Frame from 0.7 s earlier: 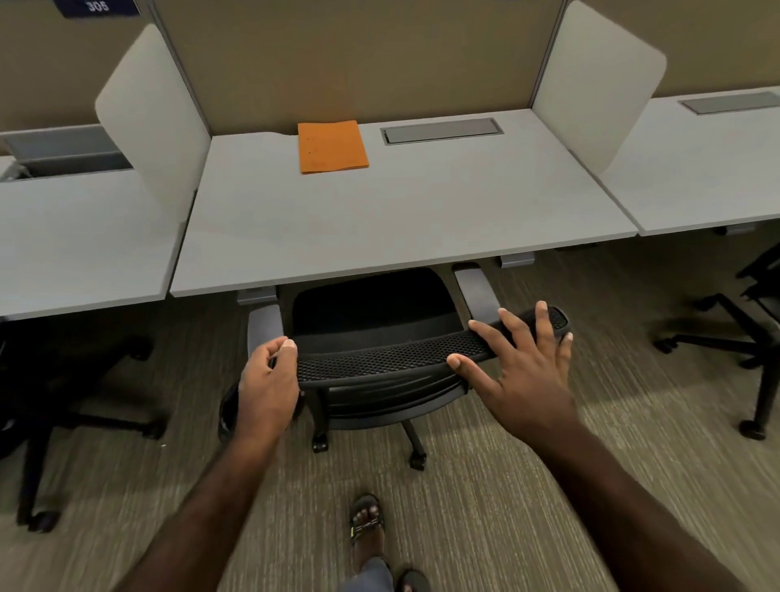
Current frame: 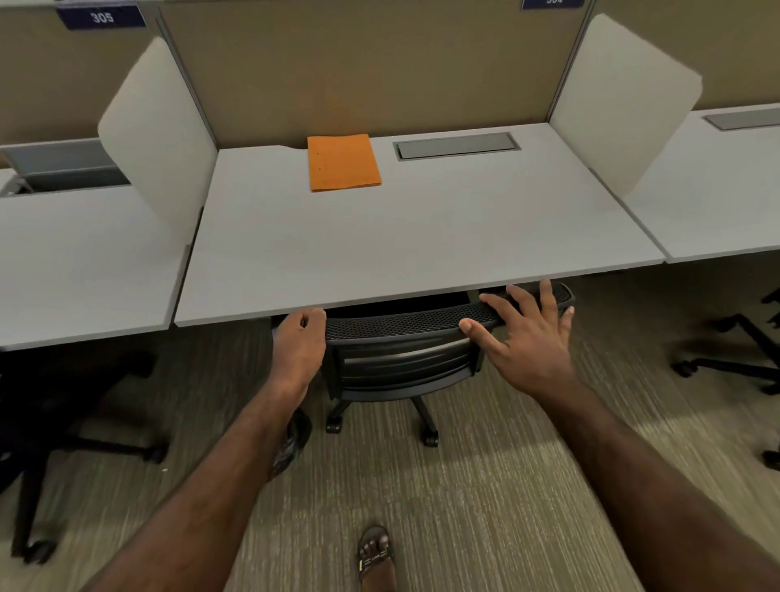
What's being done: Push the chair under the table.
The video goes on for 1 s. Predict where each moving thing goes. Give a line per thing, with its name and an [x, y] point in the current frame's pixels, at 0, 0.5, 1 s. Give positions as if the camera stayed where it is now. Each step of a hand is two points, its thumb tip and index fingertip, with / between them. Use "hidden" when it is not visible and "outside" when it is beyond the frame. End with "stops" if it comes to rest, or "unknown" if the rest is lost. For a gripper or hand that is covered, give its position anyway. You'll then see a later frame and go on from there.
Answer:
black mesh-back office chair: [400, 356] [392, 318] [388, 314]
left hand: [318, 310]/[324, 334] [321, 272]/[329, 288] [319, 267]/[328, 286]
right hand: [470, 321]/[485, 296] [459, 282]/[475, 265] [454, 275]/[472, 259]

